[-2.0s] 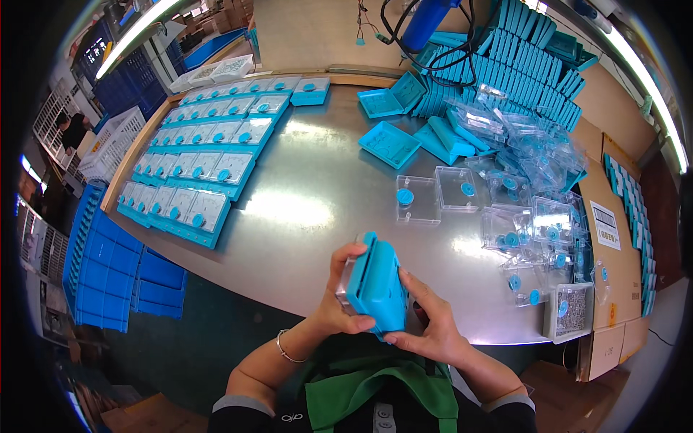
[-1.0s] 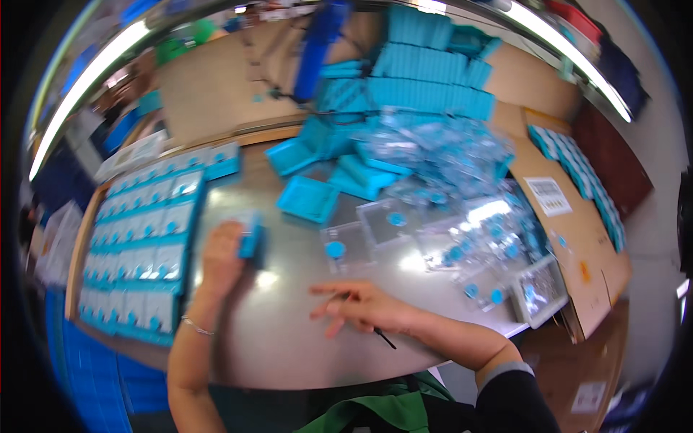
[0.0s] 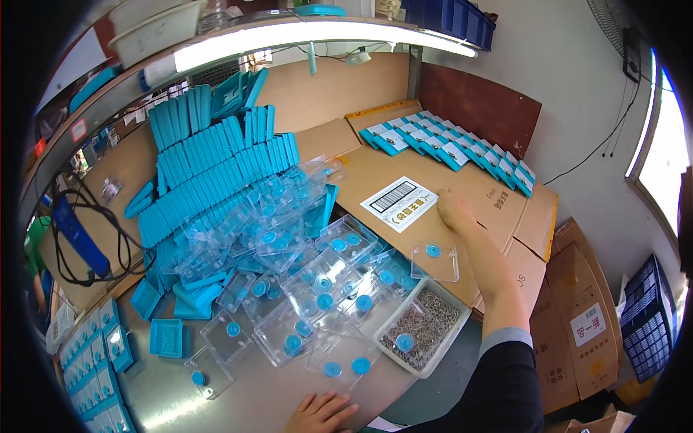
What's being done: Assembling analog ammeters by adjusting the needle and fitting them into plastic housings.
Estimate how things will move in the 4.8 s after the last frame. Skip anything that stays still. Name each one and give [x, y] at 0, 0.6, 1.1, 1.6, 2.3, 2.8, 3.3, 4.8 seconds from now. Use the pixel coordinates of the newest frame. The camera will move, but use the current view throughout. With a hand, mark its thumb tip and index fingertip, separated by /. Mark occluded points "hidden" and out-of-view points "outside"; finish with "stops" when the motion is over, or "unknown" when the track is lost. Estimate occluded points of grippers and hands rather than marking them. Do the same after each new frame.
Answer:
small screwdriver: hidden [410, 163] hidden hidden hidden hidden [480, 212] [190, 417]
teal ammeter panel with white dial: hidden hidden hidden hidden hidden hidden [464, 182] outside
teal ammeter panel with white dial: hidden hidden hidden hidden hidden hidden [424, 182] [385, 240]
teal ammeter panel with white dial: hidden hidden hidden hidden hidden hidden [408, 193] [375, 247]
teal ammeter panel with white dial: [391, 142] [391, 142] [400, 143] [402, 145] [378, 190] stops
teal ammeter panel with white dial: [375, 134] [375, 134] [375, 134] [376, 135] [381, 164] stops
left hand: [347, 430]/[353, 409] [345, 428]/[354, 412] [352, 427]/[359, 408] [354, 432]/[361, 414] [352, 425]/[362, 408] [355, 428]/[362, 409] [359, 417]/[364, 399] outside
right hand: [441, 201]/[442, 195] [377, 161]/[366, 153] [393, 164]/[390, 159] [371, 157]/[376, 152] [416, 181]/[417, 170] [429, 151]/[432, 150] [440, 206]/[440, 199] outside

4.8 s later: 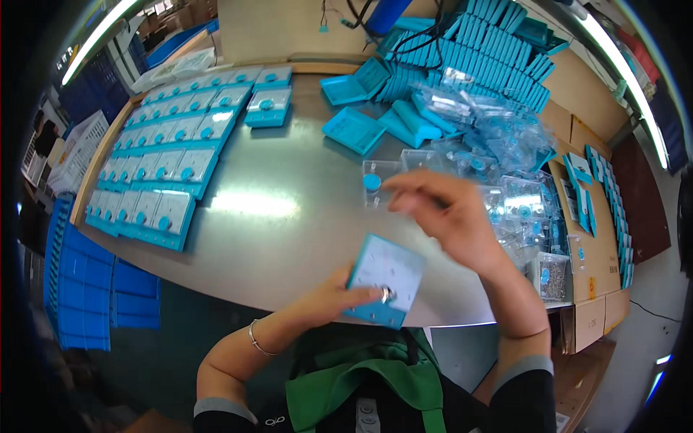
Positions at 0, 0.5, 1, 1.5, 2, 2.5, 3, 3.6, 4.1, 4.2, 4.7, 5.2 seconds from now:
small screwdriver: [435, 200] [416, 263] [431, 243] [445, 256] [454, 265] [455, 266] [457, 259] [420, 248] [428, 254] [427, 251] [420, 255] [426, 276]
teal ammeter panel with white dial: [384, 281] [385, 273] [354, 255] [316, 220] [357, 206] [355, 206] [304, 210] [365, 261] [386, 268] [386, 267] [381, 268] [381, 271]
clear cover with teal knob: [383, 184] [383, 184] [383, 184] [385, 233] [386, 255] [384, 254] [381, 250] [376, 239] [389, 248] [388, 247] [381, 252] [381, 263]
left hand: [381, 298]/[391, 273] [382, 285]/[384, 268] [358, 277]/[358, 257] [313, 235]/[316, 221] [358, 213]/[358, 206] [356, 213]/[355, 206] [301, 221]/[303, 210] [327, 248]/[360, 246] [343, 251]/[378, 255] [342, 250]/[380, 255] [335, 251]/[376, 255] [371, 295]/[374, 267]
right hand: [401, 235]/[392, 219] [443, 208]/[435, 192] [428, 193]/[421, 175] [392, 254]/[388, 230] [389, 278]/[379, 251] [390, 277]/[380, 250] [395, 277]/[387, 247] [391, 273]/[386, 233] [400, 276]/[397, 244] [400, 274]/[396, 244] [393, 280]/[387, 252] [405, 286]/[405, 257]

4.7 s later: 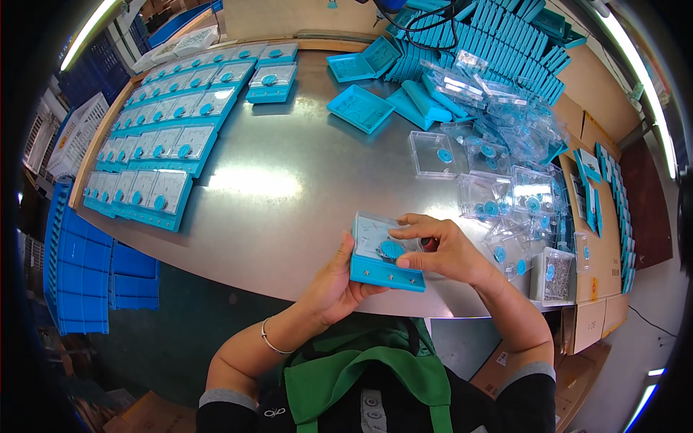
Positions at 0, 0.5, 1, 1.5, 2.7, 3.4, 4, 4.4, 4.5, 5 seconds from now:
small screwdriver: [430, 244] [435, 266] [411, 317] [417, 239] [459, 232] [371, 267] [361, 266] [352, 255] [354, 244] [479, 264]
teal ammeter panel with white dial: [388, 254] [388, 257] [390, 262] [362, 215] [303, 246] [295, 242] [285, 239] [286, 236] [290, 216] [267, 112]
clear cover with teal knob: [389, 237] [389, 249] [390, 251] [360, 210] [280, 234] [290, 241] [280, 237] [281, 238] [282, 218] hidden
teal back housing: [361, 108] [361, 108] [361, 108] [361, 108] [362, 235] [326, 242] [316, 239] [313, 229] [314, 213] hidden
left hand: [340, 233]/[383, 240] [376, 283]/[381, 253] [374, 280]/[387, 260] [362, 250]/[339, 193] [300, 267]/[288, 194] [318, 281]/[297, 202] [313, 274]/[286, 194] [330, 275]/[293, 191] [332, 253]/[290, 172] [282, 123]/[273, 101]
right hand: [401, 268]/[395, 237] [412, 276]/[413, 244] [394, 273]/[384, 273] [388, 241]/[394, 239] [378, 245]/[367, 204] [342, 300]/[352, 222] [329, 294]/[341, 219] [323, 286]/[342, 212] [324, 270]/[340, 198] [456, 265]/[460, 233]

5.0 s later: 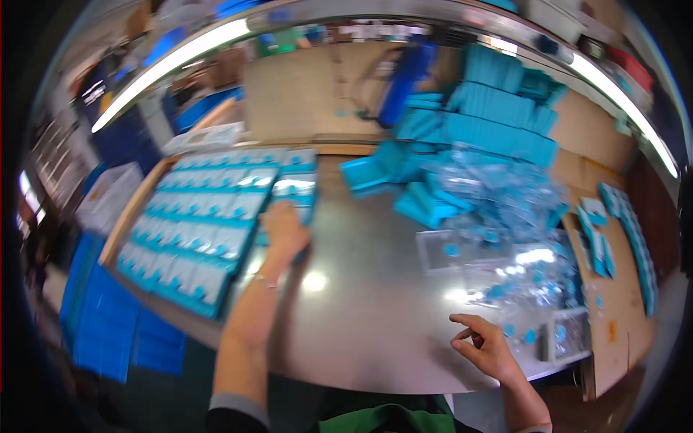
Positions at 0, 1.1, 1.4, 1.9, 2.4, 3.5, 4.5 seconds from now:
small screwdriver: [476, 340] hidden hidden [405, 333] [402, 339] hidden hidden
teal ammeter panel with white dial: [281, 220] [262, 218] stops
teal ammeter panel with white dial: [605, 254] [466, 307] [400, 319] [376, 342] [387, 346] [323, 303] [354, 329]
clear cover with teal knob: [441, 251] [441, 251] [441, 251] [441, 251] [441, 251] [429, 250] [404, 318]
left hand: [296, 230]/[286, 209] [369, 334]/[368, 311] [395, 313]/[414, 308] [379, 349]/[384, 328] [382, 354]/[384, 338] [328, 320]/[323, 303] [340, 337]/[339, 320]

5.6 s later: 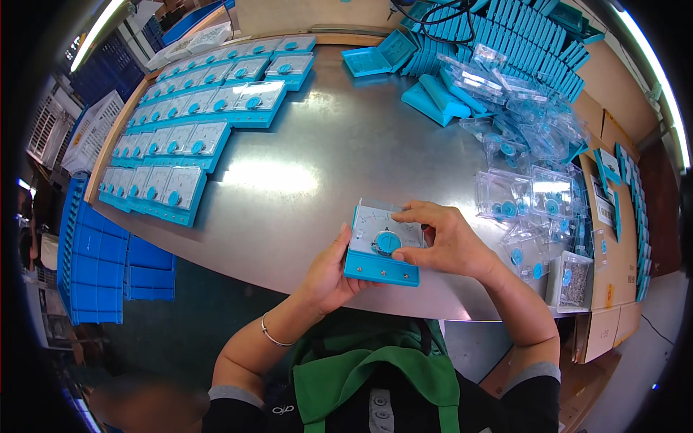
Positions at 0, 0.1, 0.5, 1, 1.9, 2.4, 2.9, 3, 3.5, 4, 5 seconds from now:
small screwdriver: [428, 231] [430, 231] hidden hidden [443, 291] hidden hidden hidden hidden [404, 261] [407, 268]
teal ammeter panel with white dial: [384, 248] [387, 247] [389, 250] [394, 258] [386, 229] [336, 177] [306, 187] [309, 199] [331, 237] [330, 237] [338, 239]
clear cover with teal knob: [388, 228] [391, 228] [394, 240] [398, 247] [388, 219] [315, 166] [269, 184] [273, 197] [299, 227] [315, 233] [327, 241]
teal back housing: [365, 62] [365, 62] [365, 62] [365, 62] [365, 62] [365, 62] [366, 134] [393, 162] [427, 213] [356, 236] [366, 241]
left hand: [340, 227]/[378, 230] [343, 228]/[382, 232] [379, 255]/[388, 239] [374, 269]/[394, 249] [371, 249]/[375, 215] [331, 187]/[308, 140] [292, 207]/[288, 144] [291, 221]/[293, 151] [319, 263]/[319, 184] [347, 274]/[324, 188] [366, 294]/[338, 204]
right hand: [401, 257]/[400, 220] [403, 259]/[402, 222] [411, 271]/[412, 229] [396, 276]/[389, 273] [416, 251]/[412, 247] [367, 104]/[370, 88] [393, 131]/[395, 128] [410, 130]/[414, 136] [433, 245]/[434, 196] [367, 291]/[379, 214] [370, 295]/[384, 222]

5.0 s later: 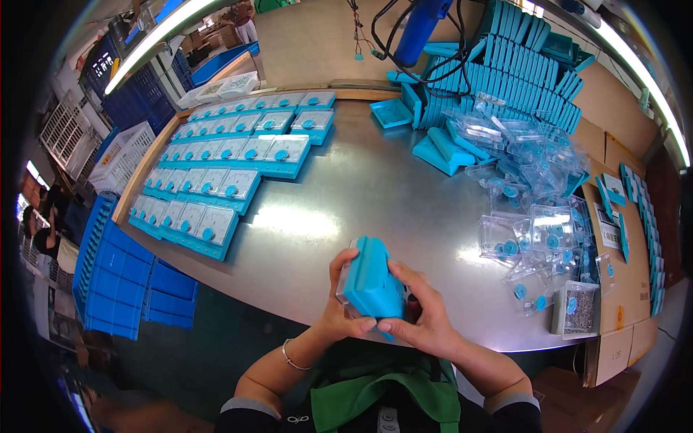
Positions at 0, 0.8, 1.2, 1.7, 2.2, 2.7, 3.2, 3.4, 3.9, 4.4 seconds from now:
small screwdriver: [412, 303] [419, 297] [502, 321] hidden hidden hidden [437, 274] [442, 279] [489, 251] [513, 244]
teal ammeter panel with white dial: [353, 279] [289, 222] [272, 195] [266, 196] stops
clear cover with teal knob: [343, 280] [287, 216] [273, 190] [267, 190] stops
teal back housing: [376, 280] [299, 234] [280, 224] [262, 214] stops
teal ammeter panel with white dial: [624, 237] [624, 237] [624, 237] [625, 235] [620, 217] [384, 252] [406, 277] [413, 281] [397, 266] [367, 257]
left hand: [376, 325]/[353, 250] [285, 245]/[294, 220] [280, 234]/[289, 196] [444, 346]/[464, 322] [447, 342]/[468, 316] [375, 265]/[391, 254] [402, 291]/[404, 274] [408, 294]/[408, 278] [389, 285]/[390, 271] [368, 274]/[369, 252]
right hand: [380, 327]/[392, 265] [386, 250]/[379, 239] [471, 285]/[463, 268] [619, 251]/[623, 244] [622, 231]/[624, 230] [396, 296]/[387, 279] [472, 221]/[466, 211] [474, 230]/[468, 220] [466, 238]/[465, 226] [503, 245]/[506, 245]

